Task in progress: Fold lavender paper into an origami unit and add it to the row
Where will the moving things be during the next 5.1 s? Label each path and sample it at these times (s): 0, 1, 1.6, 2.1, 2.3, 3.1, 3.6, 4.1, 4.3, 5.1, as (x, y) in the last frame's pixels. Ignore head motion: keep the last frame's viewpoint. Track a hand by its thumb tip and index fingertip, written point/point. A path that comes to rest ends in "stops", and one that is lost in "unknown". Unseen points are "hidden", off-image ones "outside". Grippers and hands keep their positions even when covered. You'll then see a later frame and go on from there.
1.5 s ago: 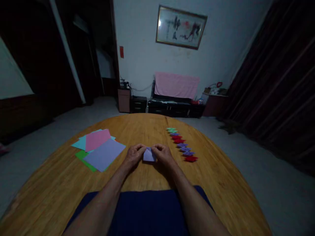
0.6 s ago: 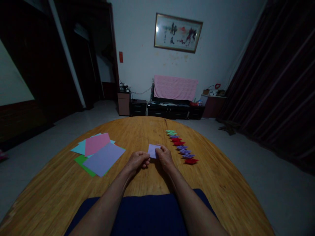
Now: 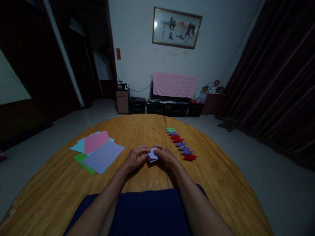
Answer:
left hand: (148, 155)/(152, 154) (146, 158)/(150, 161) (147, 155)/(150, 157) stops
right hand: (153, 152)/(152, 147) (158, 161)/(154, 158) (153, 153)/(151, 156) (154, 155)/(151, 152) (155, 154)/(153, 152) (155, 155)/(152, 155) (155, 154)/(153, 155) (153, 154)/(154, 155) (152, 156)/(154, 156) (151, 153)/(150, 153)

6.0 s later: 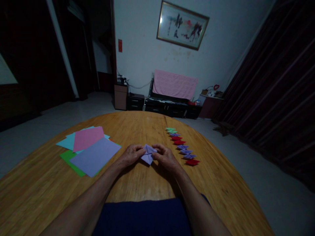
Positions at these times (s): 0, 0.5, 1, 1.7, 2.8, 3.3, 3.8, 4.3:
right hand: (152, 154)/(151, 148) (152, 153)/(152, 153) (152, 152)/(153, 154) (152, 151)/(153, 153) (150, 153)/(148, 153) (150, 152)/(149, 155) stops

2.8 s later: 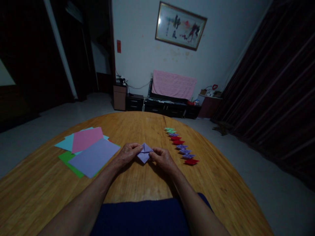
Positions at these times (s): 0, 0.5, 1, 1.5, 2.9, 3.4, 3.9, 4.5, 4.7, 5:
left hand: (143, 147)/(143, 152) (144, 147)/(144, 153) (149, 153)/(149, 152) (148, 154)/(147, 156) (146, 153)/(146, 151) (145, 149)/(143, 149) (145, 147)/(142, 145) (147, 153)/(147, 149) (149, 154)/(149, 156) (148, 155)/(148, 157)

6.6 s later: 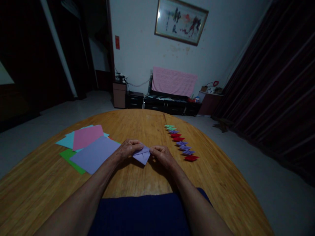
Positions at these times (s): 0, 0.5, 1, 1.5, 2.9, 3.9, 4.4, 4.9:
left hand: (143, 147)/(143, 150) (146, 151)/(146, 150) (144, 154)/(147, 148) (144, 151)/(145, 151) (141, 156)/(144, 157) (146, 154)/(147, 155) (144, 154)/(145, 156) (143, 153)/(145, 153)
right hand: (150, 150)/(150, 155) (148, 149)/(150, 154) (148, 149)/(151, 154) (147, 152)/(147, 153) (151, 156)/(149, 157) (151, 154)/(148, 155) (149, 150)/(147, 154) (149, 149)/(149, 152)

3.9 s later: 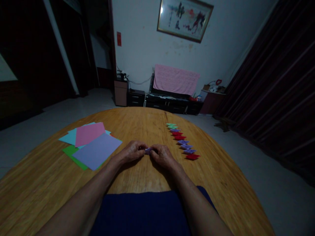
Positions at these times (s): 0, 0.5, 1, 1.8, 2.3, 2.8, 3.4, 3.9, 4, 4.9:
right hand: (152, 152)/(149, 153) (150, 148)/(149, 151) (151, 147)/(150, 150) (150, 148)/(150, 150) (150, 148)/(150, 150) (157, 151)/(156, 155) (156, 152)/(155, 155) (155, 153)/(157, 157) (155, 153)/(158, 157) (158, 155)/(157, 155)

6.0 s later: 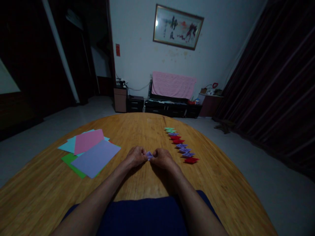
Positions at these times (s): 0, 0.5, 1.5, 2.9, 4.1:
folded lavender paper: (149, 155) (150, 150) (148, 147) stops
left hand: (147, 158)/(145, 158) (151, 152)/(148, 152) (150, 148)/(149, 149) (148, 146)/(147, 147) (147, 145)/(144, 147)
right hand: (151, 160)/(153, 157) (150, 152)/(152, 151) (150, 146)/(151, 153) (151, 150)/(147, 143) (151, 146)/(150, 139)

